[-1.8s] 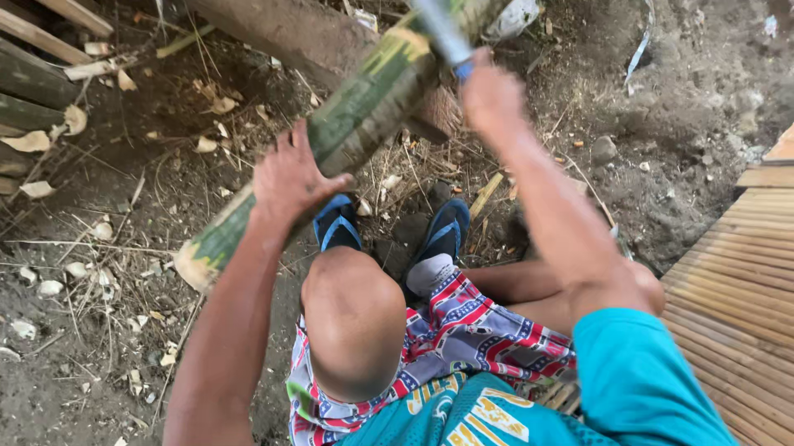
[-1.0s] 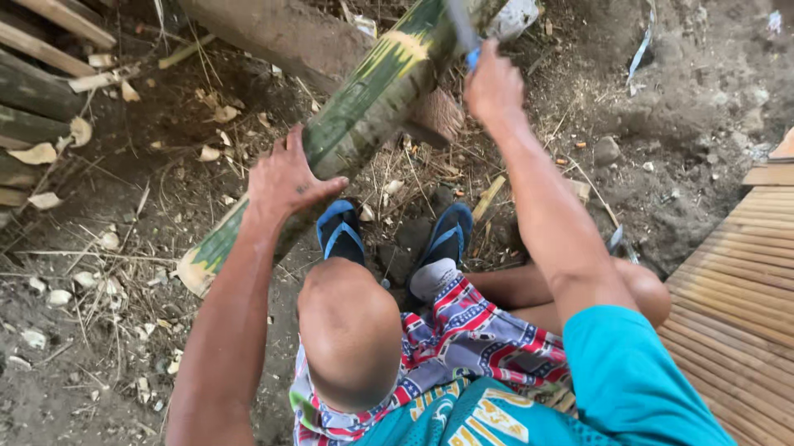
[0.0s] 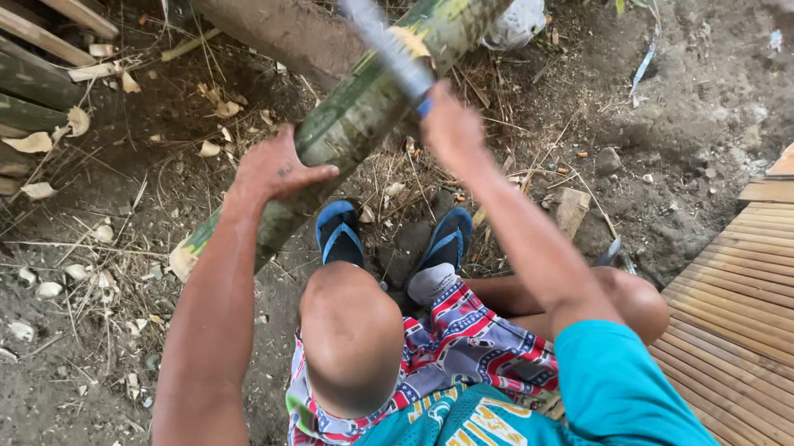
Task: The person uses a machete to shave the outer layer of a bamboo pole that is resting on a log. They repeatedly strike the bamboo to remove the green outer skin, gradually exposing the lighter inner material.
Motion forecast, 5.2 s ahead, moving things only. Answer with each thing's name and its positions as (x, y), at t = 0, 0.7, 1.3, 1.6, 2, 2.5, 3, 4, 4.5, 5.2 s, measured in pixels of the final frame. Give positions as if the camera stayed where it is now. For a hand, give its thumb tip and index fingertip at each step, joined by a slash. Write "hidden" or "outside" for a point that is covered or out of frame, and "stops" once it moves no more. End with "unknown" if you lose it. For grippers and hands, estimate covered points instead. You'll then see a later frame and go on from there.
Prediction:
machete with blue handle: (392, 52) (485, 24) (372, 56) (320, 134) (329, 133) (315, 137) (460, 30) (424, 31) (354, 57) (458, 31)
green bamboo pole: (344, 126) (345, 130) (359, 134) (353, 128) (351, 129) (352, 127) (352, 134) (350, 128) (358, 137) (352, 142)
left hand: (333, 177)/(288, 130) (337, 179)/(303, 128) (344, 190)/(298, 137) (353, 193)/(297, 136) (350, 196)/(296, 136) (345, 192)/(291, 138) (346, 193)/(295, 132) (339, 181)/(292, 127) (349, 203)/(300, 142) (348, 203)/(301, 145)
right hand: (437, 107)/(440, 99) (487, 78)/(492, 65) (405, 125)/(431, 111) (407, 142)/(413, 137) (440, 146)/(431, 140) (422, 151)/(414, 151) (479, 73)/(479, 82) (468, 99)/(476, 83) (420, 125)/(426, 109) (490, 76)/(498, 63)

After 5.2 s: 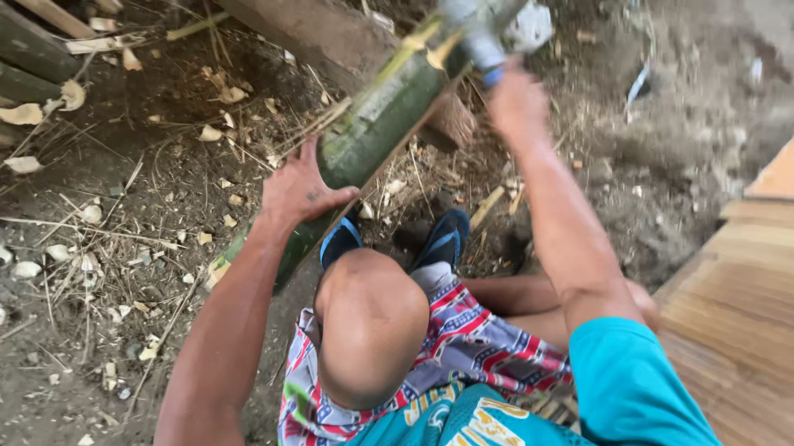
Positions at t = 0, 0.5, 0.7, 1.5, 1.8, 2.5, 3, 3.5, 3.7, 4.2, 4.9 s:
machete with blue handle: (474, 35) (410, 55) (348, 115) (390, 51) (443, 33) (330, 115) (373, 72) (333, 119) (382, 46) (412, 29) (481, 4)
green bamboo pole: (362, 136) (361, 142) (361, 143) (370, 135) (371, 137) (360, 138) (359, 134) (357, 131) (359, 130) (355, 125) (362, 119)
left hand: (355, 197)/(309, 135) (355, 201)/(306, 134) (357, 200)/(307, 137) (361, 202)/(313, 138) (360, 206)/(313, 140) (356, 196)/(305, 137) (357, 194)/(303, 131) (355, 186)/(301, 129) (355, 184)/(303, 126) (348, 180)/(296, 120) (348, 178)/(299, 123)
right hand: (502, 81)/(510, 70) (461, 107)/(464, 99) (438, 145)/(436, 138) (458, 114)/(454, 109) (479, 96)/(481, 87) (421, 150)/(421, 143) (451, 120)/(451, 115) (425, 138)/(430, 148) (441, 118)/(441, 116) (457, 107)/(458, 109) (483, 76)/(490, 64)

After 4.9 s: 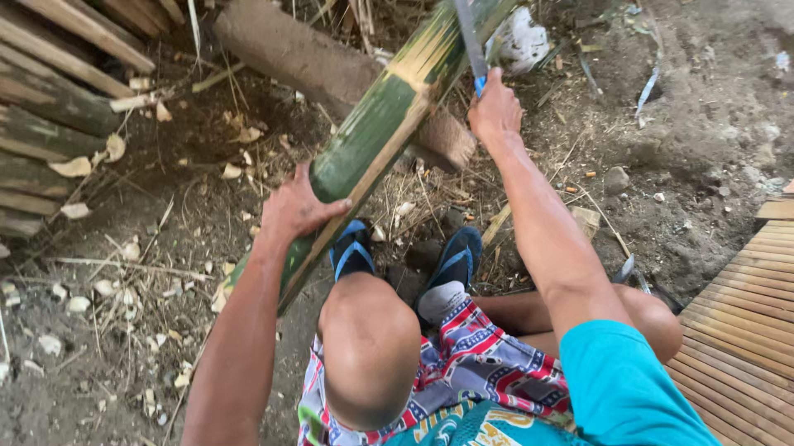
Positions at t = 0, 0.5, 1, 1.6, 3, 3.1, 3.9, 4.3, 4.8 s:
machete with blue handle: (469, 35) (418, 30) (448, 45) outside (329, 70) (319, 94) (344, 84) (310, 136) (292, 162)
green bamboo pole: (360, 151) (365, 145) (387, 138) (391, 130) (332, 180) (334, 194) (293, 208) (286, 221) (286, 222)
left hand: (349, 208)/(302, 159) (355, 210)/(306, 151) (436, 103)/(397, 58) (446, 84)/(418, 94) (322, 164)/(321, 167) (305, 180)/(310, 179) (332, 226)/(273, 177) stops
right hand: (478, 100)/(483, 89) (470, 102)/(475, 89) (445, 87)/(460, 98) (462, 57)/(469, 67) (382, 162)/(399, 138) (387, 164)/(407, 142) (398, 153)/(406, 139) (384, 166)/(393, 160) (383, 178)/(384, 162)

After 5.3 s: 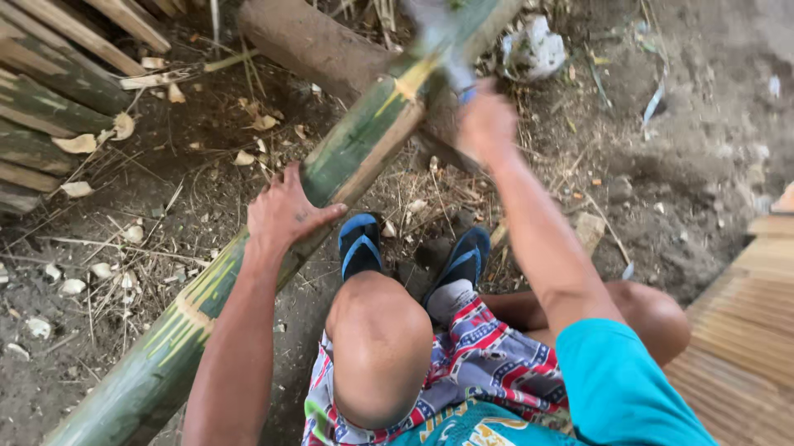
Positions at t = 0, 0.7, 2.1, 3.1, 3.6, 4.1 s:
machete with blue handle: (443, 47) (345, 100) (358, 73) (379, 59) (348, 84) (332, 139)
left hand: (345, 213)/(292, 162) (342, 205)/(293, 160) (335, 200)/(313, 174) (352, 209)/(295, 152) stops
right hand: (465, 100)/(478, 96) (414, 150)/(417, 148) (420, 145)/(426, 131) (437, 124)/(438, 118) (416, 138)/(420, 146) (423, 146)/(428, 140)

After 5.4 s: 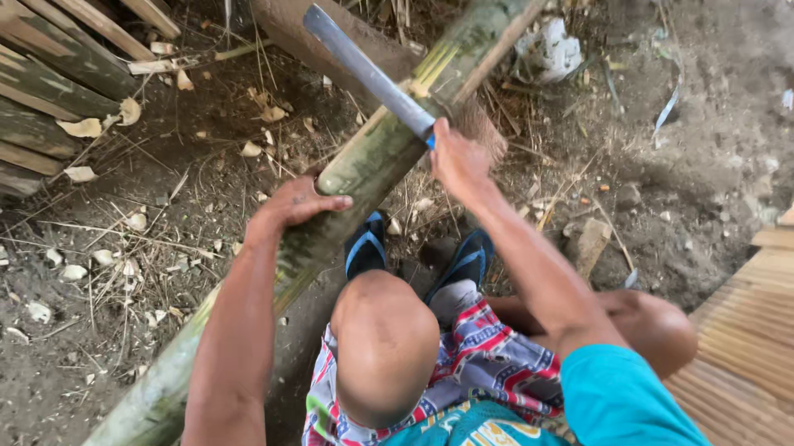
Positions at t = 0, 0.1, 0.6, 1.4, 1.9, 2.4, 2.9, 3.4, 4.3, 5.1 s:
machete with blue handle: (373, 78) (373, 72) (392, 78) (430, 43) (398, 54) (414, 49) (357, 92) (344, 94) (391, 56) (334, 138)
green bamboo pole: (323, 211) (319, 215) (311, 213) (308, 210) (310, 208) (309, 206) (304, 205) (303, 204) (320, 208) (322, 202)
left hand: (350, 201)/(323, 167) (351, 209)/(316, 164) (360, 216)/(308, 159) (360, 215)/(307, 159) (356, 211)/(304, 157) (351, 208)/(302, 153) (345, 202)/(299, 156) (340, 200)/(297, 156) (348, 195)/(315, 162) (360, 206)/(312, 150)
right hand: (434, 149)/(441, 134) (437, 141)/(444, 124) (450, 137)/(452, 127) (478, 101)/(478, 89) (455, 125)/(455, 118) (462, 119)/(465, 111) (431, 153)/(430, 147) (414, 145)/(416, 154) (448, 131)/(454, 118) (432, 150)/(427, 149)

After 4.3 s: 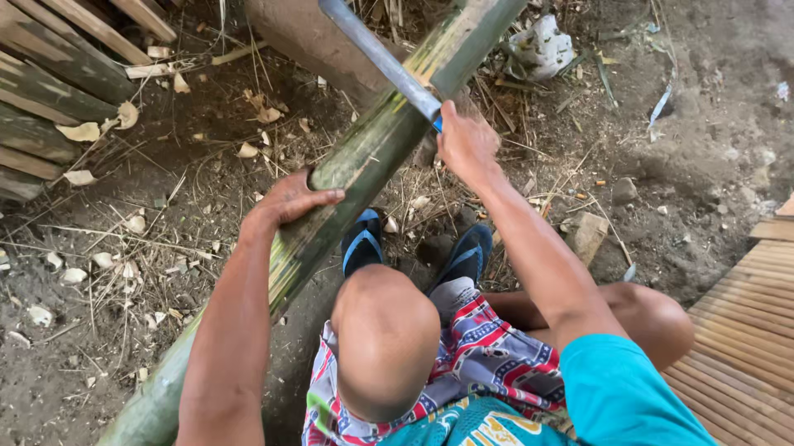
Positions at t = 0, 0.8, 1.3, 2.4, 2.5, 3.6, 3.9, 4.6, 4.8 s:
machete with blue handle: (385, 62) (331, 143) (435, 49) (370, 67) (317, 147) (373, 60) (335, 115) (434, 37) (341, 104)
green bamboo pole: (319, 213) (320, 207) (314, 210) (304, 211) (305, 208) (335, 197) (322, 208) (324, 201) (327, 194)
left hand: (346, 199)/(313, 168) (358, 210)/(309, 156) (361, 213)/(311, 157) (344, 199)/(297, 160) (344, 196)/(301, 158) (352, 213)/(308, 168) (362, 213)/(306, 159) (360, 210)/(306, 156) (354, 207)/(305, 157)
right hand: (444, 134)/(449, 120) (428, 153)/(423, 152) (473, 109)/(472, 102) (431, 135)/(431, 132) (420, 153)/(414, 144) (432, 137)/(439, 120) (415, 161)/(414, 149) (479, 83)/(484, 87) (421, 156)/(420, 148)

